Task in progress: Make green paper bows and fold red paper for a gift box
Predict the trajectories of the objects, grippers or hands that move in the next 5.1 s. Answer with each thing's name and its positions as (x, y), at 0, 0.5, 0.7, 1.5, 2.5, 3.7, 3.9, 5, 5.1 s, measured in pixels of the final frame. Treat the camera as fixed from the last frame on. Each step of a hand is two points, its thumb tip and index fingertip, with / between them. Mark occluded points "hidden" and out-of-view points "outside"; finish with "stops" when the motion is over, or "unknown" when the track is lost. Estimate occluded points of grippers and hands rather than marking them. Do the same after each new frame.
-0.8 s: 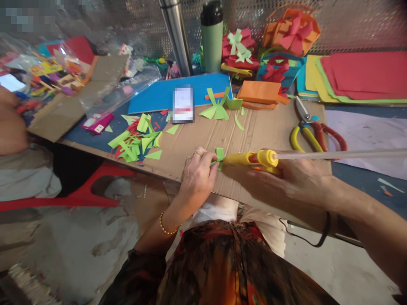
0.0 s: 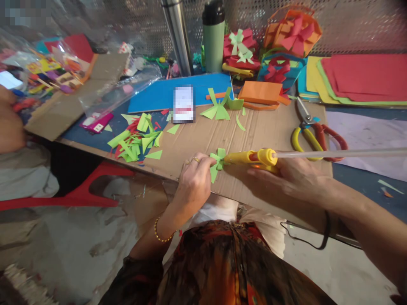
yellow hot glue gun: (254, 159) (262, 158) (254, 160) (271, 145) (251, 146) (258, 153) stops
green paper bow: (218, 161) (219, 161) (218, 160) (220, 160) (215, 160) (281, 123) (295, 99) (272, 98) (264, 96)
scissors with red and yellow handles: (312, 131) (312, 131) (312, 131) (312, 131) (312, 131) (312, 131) (312, 129) (380, 93) (361, 104)
left hand: (207, 166)/(219, 165) (208, 170)/(219, 171) (208, 170)/(219, 171) (205, 168)/(216, 169) (204, 167)/(201, 166) (288, 140)/(271, 144) (294, 117)/(278, 125) (265, 108)/(259, 116) (263, 106)/(258, 113)
right hand: (247, 168)/(259, 175) (254, 166)/(257, 171) (248, 169)/(247, 174) (264, 153)/(266, 155) (248, 159)/(248, 155) (298, 114)/(297, 132) (316, 113)/(318, 127) (384, 74)/(330, 101) (360, 90)/(327, 103)

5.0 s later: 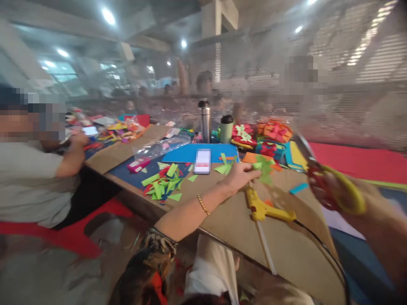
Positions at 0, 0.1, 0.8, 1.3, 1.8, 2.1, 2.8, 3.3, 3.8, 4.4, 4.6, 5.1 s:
green paper bow: (264, 168) (258, 166) (260, 165) (270, 172) (282, 192) (275, 197) (256, 173) (255, 175) (255, 173) (245, 172) (238, 171) (237, 171)
scissors with red and yellow handles: (321, 176) (312, 181) (289, 184) (319, 176) (304, 184) (295, 188) (290, 188) (288, 187) (305, 181) (296, 185) (290, 187) (282, 190)
left hand: (260, 173)/(256, 178) (259, 171)/(255, 175) (258, 169)/(255, 175) (269, 176)/(265, 179) (280, 193)/(280, 194) (277, 188)/(277, 190) (254, 166)/(254, 165) (257, 167)/(255, 165) (253, 166)/(252, 165) (246, 165)/(245, 163) (238, 164)/(239, 163) (241, 164)/(241, 165)
right hand: (316, 168)/(301, 175) (305, 174)/(298, 176) (275, 191)/(284, 179) (297, 177)/(306, 170) (286, 189)/(292, 178) (282, 194)/(283, 182) (281, 194)/(284, 183) (285, 193)/(285, 182) (298, 186)/(299, 174) (291, 189)/(285, 175) (291, 191)/(282, 176) (286, 194)/(275, 177)

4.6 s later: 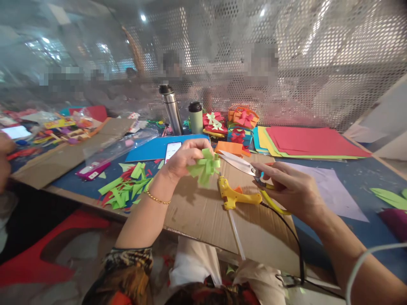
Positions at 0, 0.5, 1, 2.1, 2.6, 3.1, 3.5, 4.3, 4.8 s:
green paper bow: (205, 166) (204, 166) (203, 164) (209, 138) (208, 137) (211, 139) (211, 139) (214, 141) (214, 142)
scissors with red and yellow handles: (256, 175) (250, 179) (249, 178) (265, 174) (255, 189) (255, 187) stops
left hand: (204, 158)/(206, 157) (207, 158)/(208, 158) (206, 156)/(207, 156) (206, 136)/(207, 138) (203, 147)/(214, 144) (204, 149)/(217, 150) (207, 151)/(218, 151) stops
right hand: (258, 178)/(248, 165) (254, 182)/(242, 167) (256, 184)/(243, 170) (254, 181)/(251, 169) (243, 196)/(235, 188) (243, 197)/(232, 184) (240, 196)/(232, 186) stops

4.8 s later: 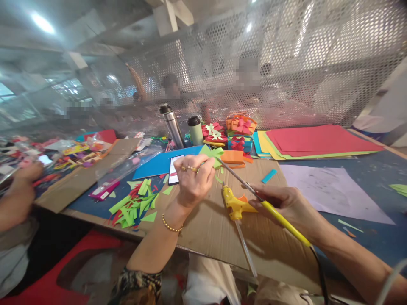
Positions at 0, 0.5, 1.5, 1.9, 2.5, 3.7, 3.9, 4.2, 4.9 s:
green paper bow: (212, 155) (212, 154) (213, 154) (213, 154) (212, 155) (211, 156) (214, 157) (216, 162) (217, 164)
left hand: (207, 162)/(215, 162) (207, 163)/(217, 163) (208, 163)/(218, 163) (209, 163)/(219, 162) (207, 162)/(216, 163) (204, 158)/(208, 159) (206, 156)/(207, 158) (213, 159)/(212, 161) (212, 161)/(212, 163)
right hand: (243, 204)/(236, 194) (243, 203)/(237, 191) (242, 205)/(235, 193) (242, 202)/(236, 195) (245, 201)/(234, 194) (247, 200)/(238, 190) (250, 196)/(244, 187) stops

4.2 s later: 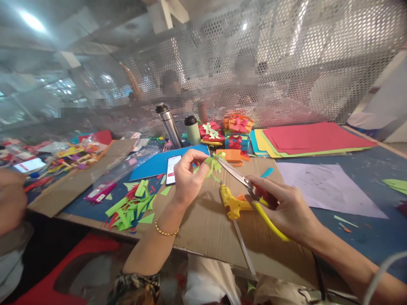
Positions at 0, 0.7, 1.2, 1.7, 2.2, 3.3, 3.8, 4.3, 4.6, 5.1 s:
yellow hot glue gun: (233, 203) (233, 203) (233, 203) (233, 203) (233, 206) (237, 166) (240, 172) (255, 177) (284, 167) (293, 166)
green paper bow: (213, 162) (214, 164) (218, 170) (227, 186) (210, 189) (202, 191) (205, 200) stops
scissors with red and yellow handles: (251, 189) (252, 189) (282, 161) (297, 173) (319, 177) stops
left hand: (209, 159)/(208, 161) (209, 161)/(209, 163) (213, 165)/(208, 163) (228, 179)/(222, 175) (209, 183)/(208, 177) (202, 200)/(200, 205) (218, 180)/(217, 174) (220, 179)/(219, 170) (211, 180)/(213, 183) (213, 172)/(214, 175)
right hand: (250, 193)/(241, 184) (247, 193)/(241, 184) (280, 168)/(282, 161) (295, 175)/(297, 175) (245, 200)/(245, 201) (243, 173)/(260, 187) (248, 181)/(264, 200) (256, 184)/(272, 200) (270, 170)/(284, 188) (272, 169)/(285, 185)

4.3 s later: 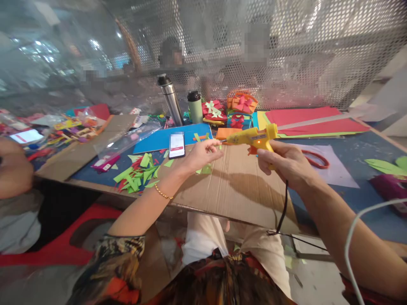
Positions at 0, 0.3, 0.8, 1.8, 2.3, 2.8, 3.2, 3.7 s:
yellow hot glue gun: (256, 138) (282, 124) (289, 124) (260, 138) (243, 152) (246, 159) (244, 159) (242, 160)
green paper bow: (205, 169) (205, 169) (205, 169) (209, 168) (220, 177) stops
left hand: (220, 152)/(219, 144) (212, 153)/(212, 156) (213, 146)/(214, 149) (203, 166)/(206, 168) (215, 174)/(217, 177) (215, 175)/(215, 179) stops
right hand: (254, 149)/(266, 165) (268, 136)/(278, 154) (270, 135)/(279, 151) (253, 147)/(256, 152) (243, 158)/(251, 172) (247, 165)/(258, 179) (245, 165)/(262, 181) (242, 167)/(255, 179)

